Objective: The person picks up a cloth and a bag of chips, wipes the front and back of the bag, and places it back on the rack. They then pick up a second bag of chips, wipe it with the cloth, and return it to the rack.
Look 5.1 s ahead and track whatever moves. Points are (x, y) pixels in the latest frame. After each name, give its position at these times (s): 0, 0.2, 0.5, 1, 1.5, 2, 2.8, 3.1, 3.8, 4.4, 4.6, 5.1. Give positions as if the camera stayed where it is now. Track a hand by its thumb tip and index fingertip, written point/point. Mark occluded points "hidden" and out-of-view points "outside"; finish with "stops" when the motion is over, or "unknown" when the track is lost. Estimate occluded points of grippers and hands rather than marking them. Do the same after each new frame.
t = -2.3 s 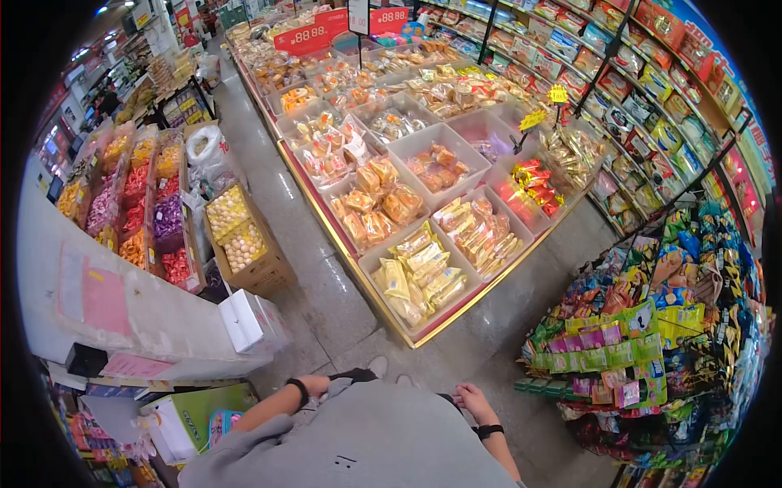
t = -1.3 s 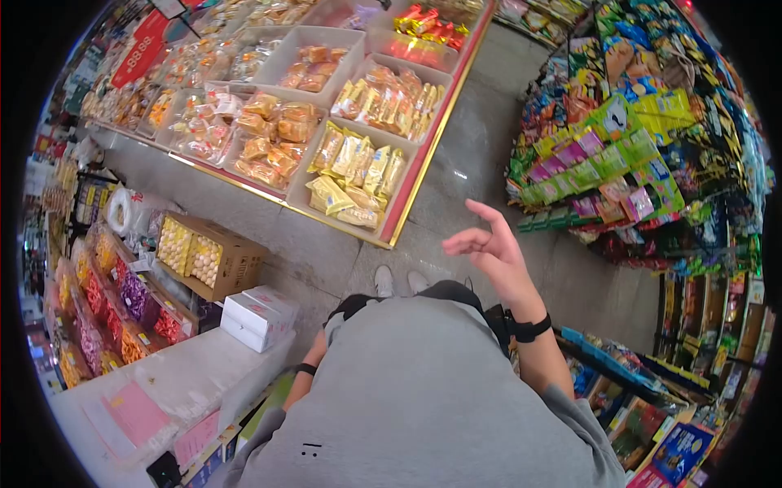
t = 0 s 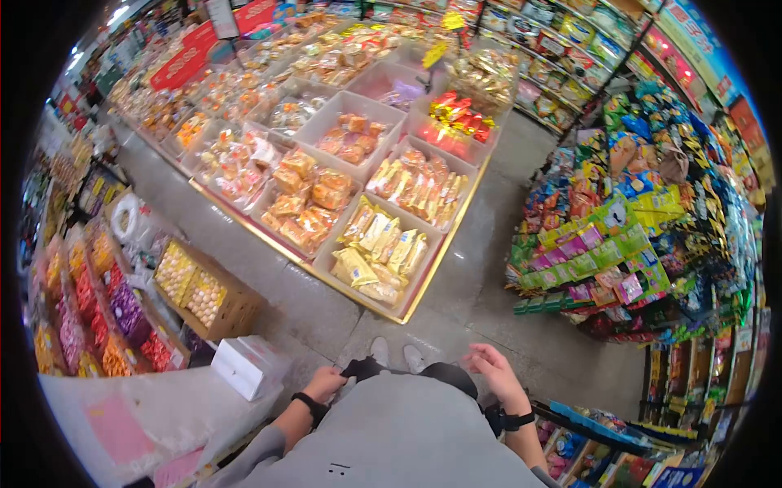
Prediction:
pink cloth: (673, 160) (673, 160) (673, 160) (673, 160) (673, 160) (673, 160) (683, 158) (721, 201) (600, 310) (579, 298) (581, 301) (595, 297)
black and yellow Lay's chip bag: hidden hidden hidden hidden hidden (699, 192) (699, 192) (699, 192) (699, 192) (697, 192) (699, 190) (705, 173)
left hand: (347, 382)/(342, 384) (351, 382)/(350, 384) (363, 370)/(364, 374) (425, 328)/(428, 330) (497, 262)/(488, 258) (510, 210)/(507, 206) (573, 176)/(570, 178) (598, 138)/(594, 135) (712, 164)/(706, 163) (701, 200)/(710, 196) (704, 188)/(713, 183) (717, 177)/(725, 169)
right hand: (475, 357)/(469, 347) (483, 369)/(478, 360) (499, 374)/(493, 366) (551, 317)/(544, 313) (596, 281)/(592, 275) (679, 172)/(682, 162) (693, 159)/(693, 162) (743, 201)/(742, 207) (614, 327)/(613, 330) (589, 308)/(588, 310) (590, 313)/(589, 314) (608, 308)/(608, 311)

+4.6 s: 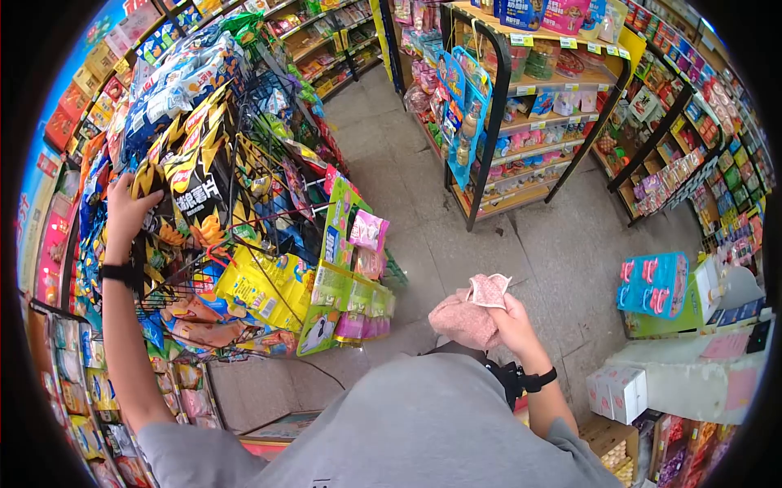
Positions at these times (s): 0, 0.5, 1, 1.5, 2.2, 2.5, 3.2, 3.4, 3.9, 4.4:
pink cloth: (470, 315) (457, 304) (467, 282) (400, 291) (361, 337) (362, 353) (320, 374) (319, 340) (314, 402) (291, 349)
black and yellow Lay's chip bag: (161, 205) (133, 216) (63, 257) (324, 341) (271, 349) (278, 369) (284, 391) (295, 394) (223, 375) (251, 392)
left hand: (153, 196)/(135, 179) (123, 185)/(102, 172) unknown
right hand: (487, 303)/(479, 296) (468, 285)/(458, 275) (483, 283)/(478, 265) (378, 400)/(355, 339) (338, 422)/(322, 335) (338, 442)/(334, 342) (329, 462)/(291, 386) (342, 469)/(294, 405) (272, 427)/(248, 384) (297, 431)/(250, 385)

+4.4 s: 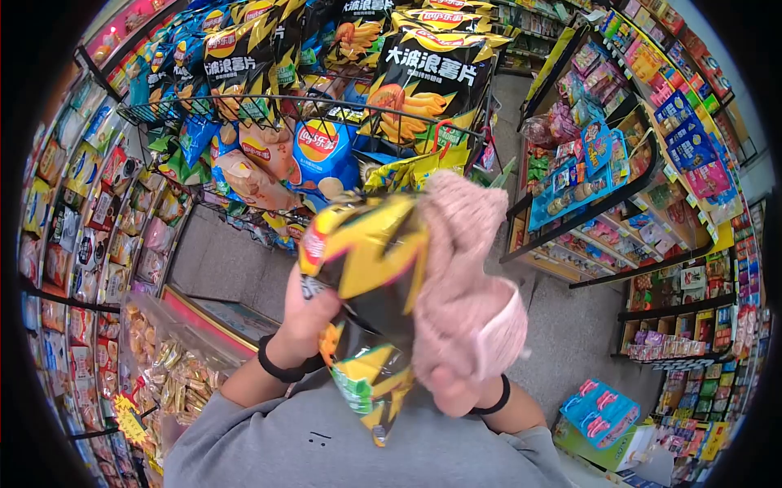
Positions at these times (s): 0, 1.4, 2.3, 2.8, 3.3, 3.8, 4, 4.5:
pink cloth: (464, 283) (382, 345) (347, 360) (356, 309) (399, 299) (378, 325) (408, 326) (434, 344)
black and yellow Lay's chip bag: (367, 299) (288, 331) (274, 264) (278, 218) (291, 263) (271, 220) (309, 240) (307, 251)
left hand: (331, 296)/(343, 228) (450, 268)/(396, 218) (423, 303)/(357, 283) (294, 272)/(275, 256) (320, 331)/(318, 285) (236, 278)/(261, 252) (298, 322)/(293, 277) (270, 299)/(285, 261)
right hand: (423, 374)/(408, 297) (328, 321)/(312, 296) (344, 417)/(316, 394) (352, 391)/(329, 353) (372, 381)/(359, 330) (372, 393)/(351, 360) (377, 386)/(364, 352) (412, 354)/(424, 310)

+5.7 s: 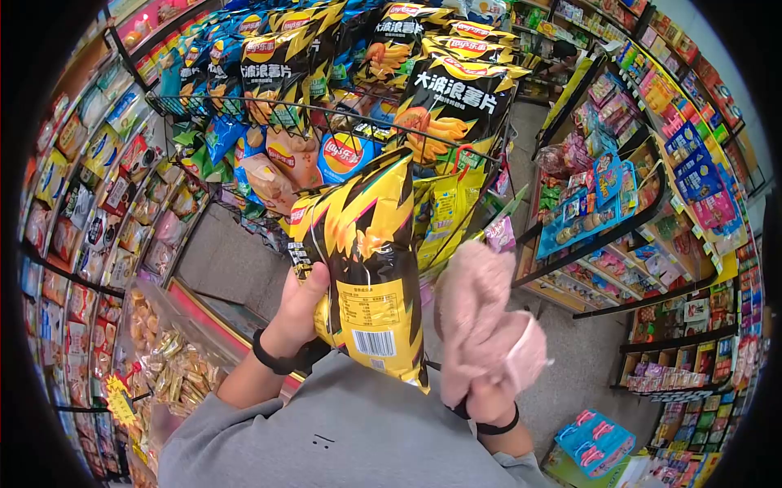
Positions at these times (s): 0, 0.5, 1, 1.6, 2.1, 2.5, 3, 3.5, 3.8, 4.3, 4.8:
pink cloth: (486, 323) (449, 342) (456, 320) (486, 318) (461, 358) (492, 344) (399, 352) (431, 317) (390, 335) (439, 342) (466, 293)
black and yellow Lay's chip bag: (363, 266) (379, 285) (372, 288) (383, 312) (337, 251) (402, 297) (348, 252) (368, 297) (343, 273) (369, 289) (373, 318)
left hand: (320, 265)/(349, 238) (356, 306)/(369, 250) (354, 313)/(359, 254) (368, 337)/(373, 275) (283, 276)/(307, 216) (363, 324)/(363, 232) (343, 291)/(343, 249) (375, 344)/(371, 251) (312, 266)/(342, 233) (332, 303)/(370, 252) (360, 337)/(374, 259)
right hand: (463, 387)/(462, 330) (403, 367)/(392, 346) (411, 360)/(401, 328) (407, 372)/(412, 352) (411, 357)/(410, 328) (447, 371)/(431, 361) (362, 335)/(384, 304) (374, 346)/(370, 273) (391, 310)/(392, 304) (412, 323)/(409, 323) (427, 361)/(412, 329)

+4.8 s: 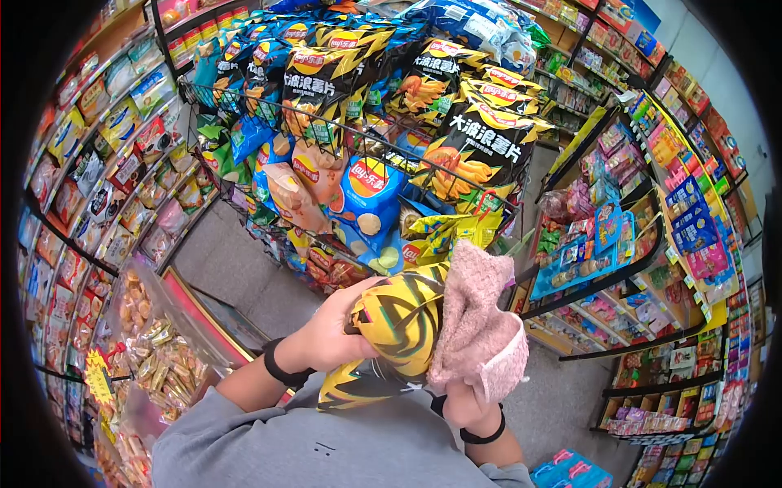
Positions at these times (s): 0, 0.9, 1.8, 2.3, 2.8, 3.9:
pink cloth: (478, 322) hidden hidden (464, 356) (432, 350) (503, 383)
black and yellow Lay's chip bag: (393, 335) (360, 309) (319, 266) (363, 310) (337, 307) (467, 348)
left hand: (383, 351)/(397, 282) (340, 311)/(369, 270) (266, 255)/(324, 224) (324, 288)/(318, 237) (340, 350)/(323, 278) (464, 365)/(454, 307)

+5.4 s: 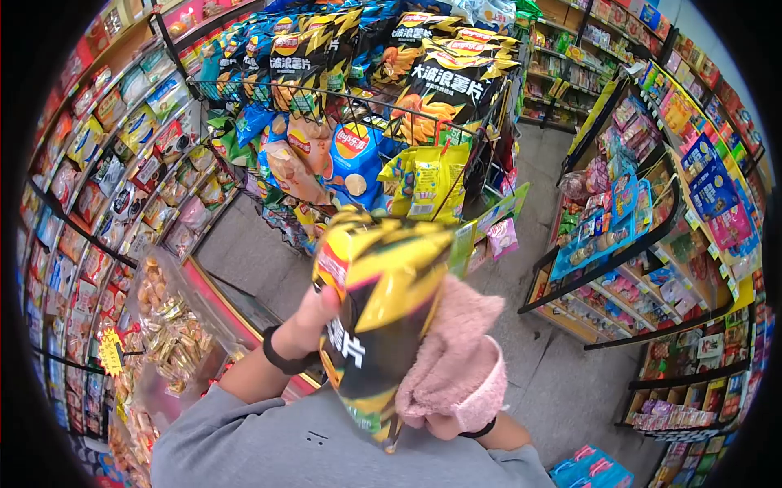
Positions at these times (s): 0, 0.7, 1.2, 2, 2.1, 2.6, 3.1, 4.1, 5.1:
pink cloth: (455, 357) (408, 366) (397, 352) (364, 362) (360, 371) (464, 343) (453, 321) (461, 327) (493, 315)
black and yellow Lay's chip bag: (376, 317) (339, 290) (367, 273) (314, 247) (305, 247) (350, 313) (341, 281) (321, 228) (350, 269)
left hand: (319, 286)/(377, 252) (290, 264)/(325, 234) (372, 334)/(364, 280) (338, 330)/(362, 291) (350, 332)/(378, 295) (305, 287)/(347, 269) (299, 255)/(335, 240) (358, 289)/(354, 256) (262, 302)/(321, 247)
right hand: (416, 407)/(399, 389) (384, 371)/(373, 347) (368, 410)/(354, 375) (368, 420)/(346, 399) (364, 419)/(342, 401) (409, 373)/(400, 334) (420, 368)/(411, 326) (458, 357)/(450, 319) (447, 341)/(462, 316)

